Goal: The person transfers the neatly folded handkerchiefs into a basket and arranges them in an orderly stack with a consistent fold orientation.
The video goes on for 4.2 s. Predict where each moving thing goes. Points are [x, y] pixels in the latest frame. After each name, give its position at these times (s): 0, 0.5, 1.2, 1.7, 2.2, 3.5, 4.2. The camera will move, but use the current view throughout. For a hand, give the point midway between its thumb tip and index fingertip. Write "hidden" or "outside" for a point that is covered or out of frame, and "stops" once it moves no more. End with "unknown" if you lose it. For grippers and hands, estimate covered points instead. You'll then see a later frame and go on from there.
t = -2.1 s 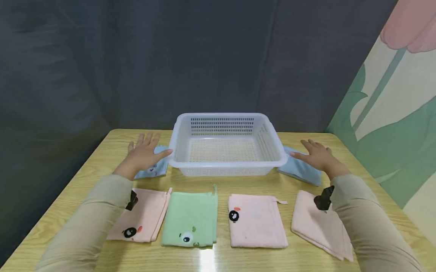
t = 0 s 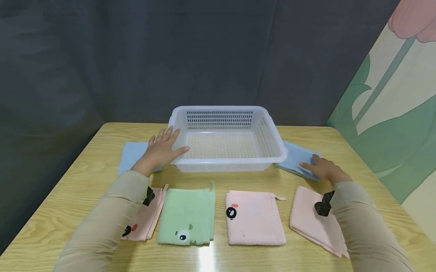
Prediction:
folded light blue handkerchief: [298, 160] [298, 160] [298, 159] [299, 158] [297, 157] [299, 155] [298, 149]
right hand: [312, 159] [315, 161] [315, 167] [316, 167] [317, 166] [323, 157] [322, 149]

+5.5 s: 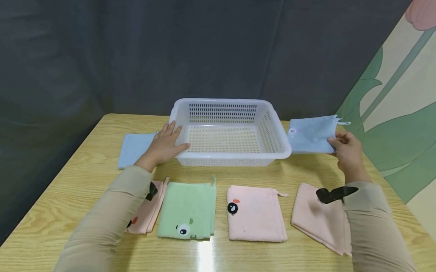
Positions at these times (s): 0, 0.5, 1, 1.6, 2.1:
folded light blue handkerchief: [313, 135] [316, 128] [319, 123] [324, 117] [315, 114]
right hand: [335, 137] [342, 131] [348, 127] [350, 120] [341, 118]

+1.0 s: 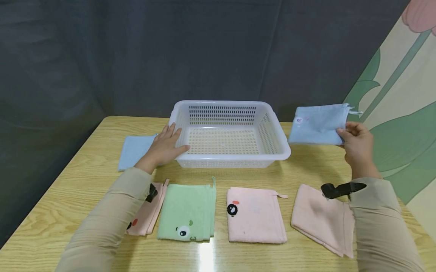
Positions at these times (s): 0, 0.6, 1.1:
folded light blue handkerchief: [318, 125] [322, 118] [313, 116]
right hand: [346, 128] [348, 122] [339, 119]

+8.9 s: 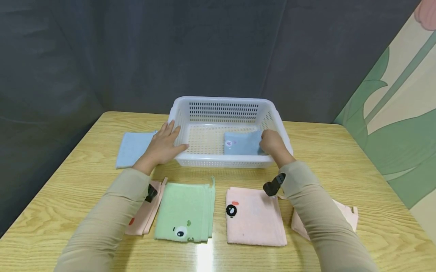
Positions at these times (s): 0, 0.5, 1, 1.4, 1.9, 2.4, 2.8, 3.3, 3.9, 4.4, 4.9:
right hand: [268, 143] [268, 143] [267, 142] [265, 140] [262, 138] [263, 131] [266, 129] [270, 132] [280, 137] [291, 143] [300, 150]

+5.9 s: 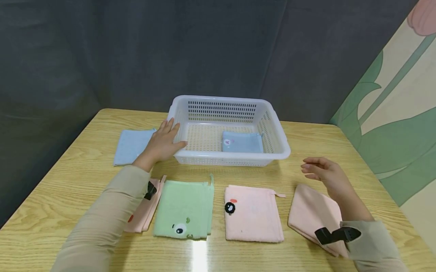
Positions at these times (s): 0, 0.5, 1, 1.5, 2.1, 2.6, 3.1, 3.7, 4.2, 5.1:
right hand: [309, 163] [314, 169] [317, 176] [322, 181] [330, 186] [336, 192] [337, 194] [332, 202] [331, 206] [335, 205]

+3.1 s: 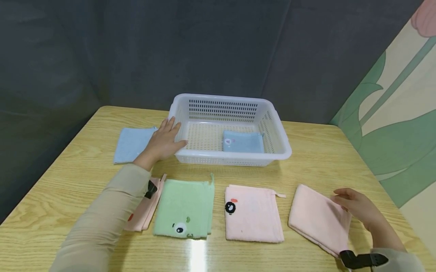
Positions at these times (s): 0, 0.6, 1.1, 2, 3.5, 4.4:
folded pink handkerchief: [320, 219] [320, 219] [319, 220] [320, 218] [323, 204] [321, 193]
right hand: [338, 194] [331, 202] [331, 206] [335, 205] [346, 190] [347, 183]

